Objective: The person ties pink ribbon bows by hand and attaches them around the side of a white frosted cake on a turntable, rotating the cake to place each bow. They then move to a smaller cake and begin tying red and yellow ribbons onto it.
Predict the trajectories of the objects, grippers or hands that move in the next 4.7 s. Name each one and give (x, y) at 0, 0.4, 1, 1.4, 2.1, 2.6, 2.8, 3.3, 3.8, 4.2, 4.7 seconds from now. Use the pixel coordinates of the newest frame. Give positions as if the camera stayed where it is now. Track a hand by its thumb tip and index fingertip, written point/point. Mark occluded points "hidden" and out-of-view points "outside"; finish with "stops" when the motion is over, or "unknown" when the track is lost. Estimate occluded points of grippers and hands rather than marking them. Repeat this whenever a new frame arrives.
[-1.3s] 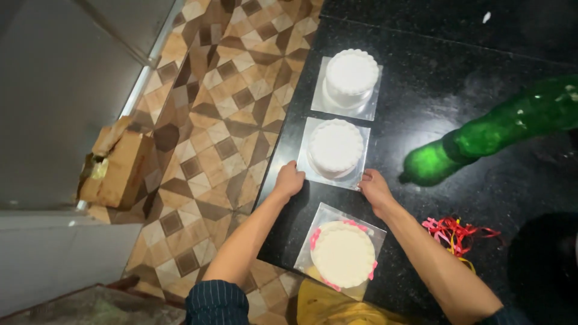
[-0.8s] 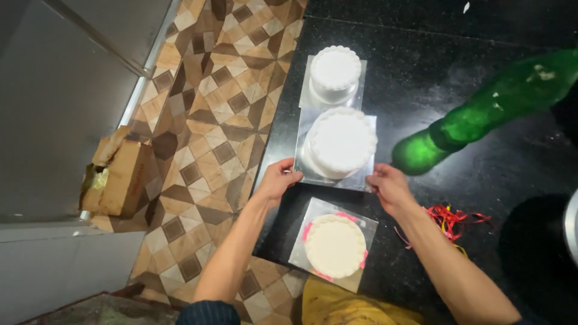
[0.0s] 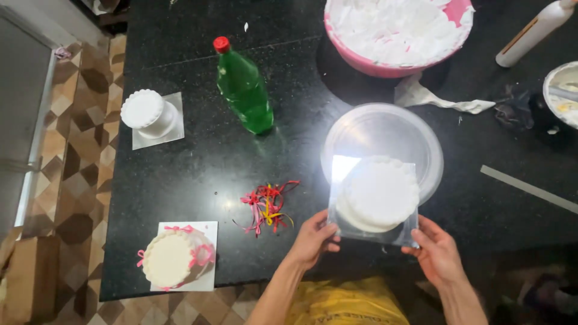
white frosted cake on silver board: (377, 196) (401, 180) (461, 176) stops
bright red ribbon bow: (269, 193) (269, 193) (269, 193) (311, 187) (355, 243) (380, 252) (393, 261) (402, 259) (419, 252) (444, 263) (449, 270)
yellow ribbon bow: (272, 215) (272, 215) hidden hidden (357, 271) (349, 265) (370, 268) (413, 260) stops
left hand: (332, 225)/(335, 212) (354, 216)/(351, 212) (342, 191)/(337, 186) (317, 197)/(313, 199) (327, 232)/(335, 233) (363, 250)/(373, 253) (353, 255)/(350, 251) (403, 264)/(404, 259) (406, 238)/(405, 235) (455, 269)/(455, 263) (453, 258)/(458, 252)
right hand: (413, 231)/(409, 217) (439, 227)/(440, 219) (504, 242)/(490, 243) (459, 272)/(456, 263) (373, 254)/(367, 249) (392, 256)/(388, 253) (405, 263)/(405, 258) (415, 275)/(412, 258) (438, 263)/(430, 266) (456, 279)/(455, 259) (458, 277)/(451, 264)

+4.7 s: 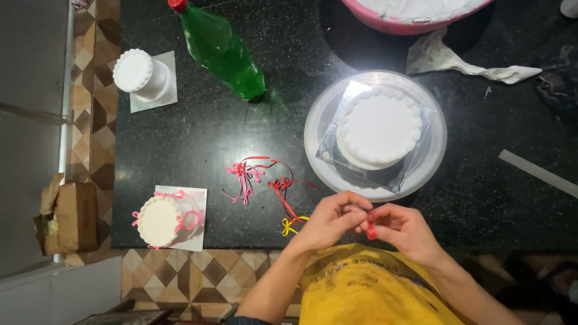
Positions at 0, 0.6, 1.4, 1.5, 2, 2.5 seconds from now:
bright red ribbon bow: (370, 224) (380, 217) (385, 216) (385, 215) (393, 213) (379, 230)
left hand: (360, 214)/(367, 207) (373, 226)/(371, 220) (384, 227)/(379, 217) (387, 227)/(383, 215) (393, 226)/(381, 235) (373, 232)/(374, 252)
right hand: (375, 230)/(369, 219) (390, 218)/(384, 210) (389, 222)/(388, 213) (389, 221)/(390, 212) (396, 211)/(400, 210) (390, 230)/(381, 220)

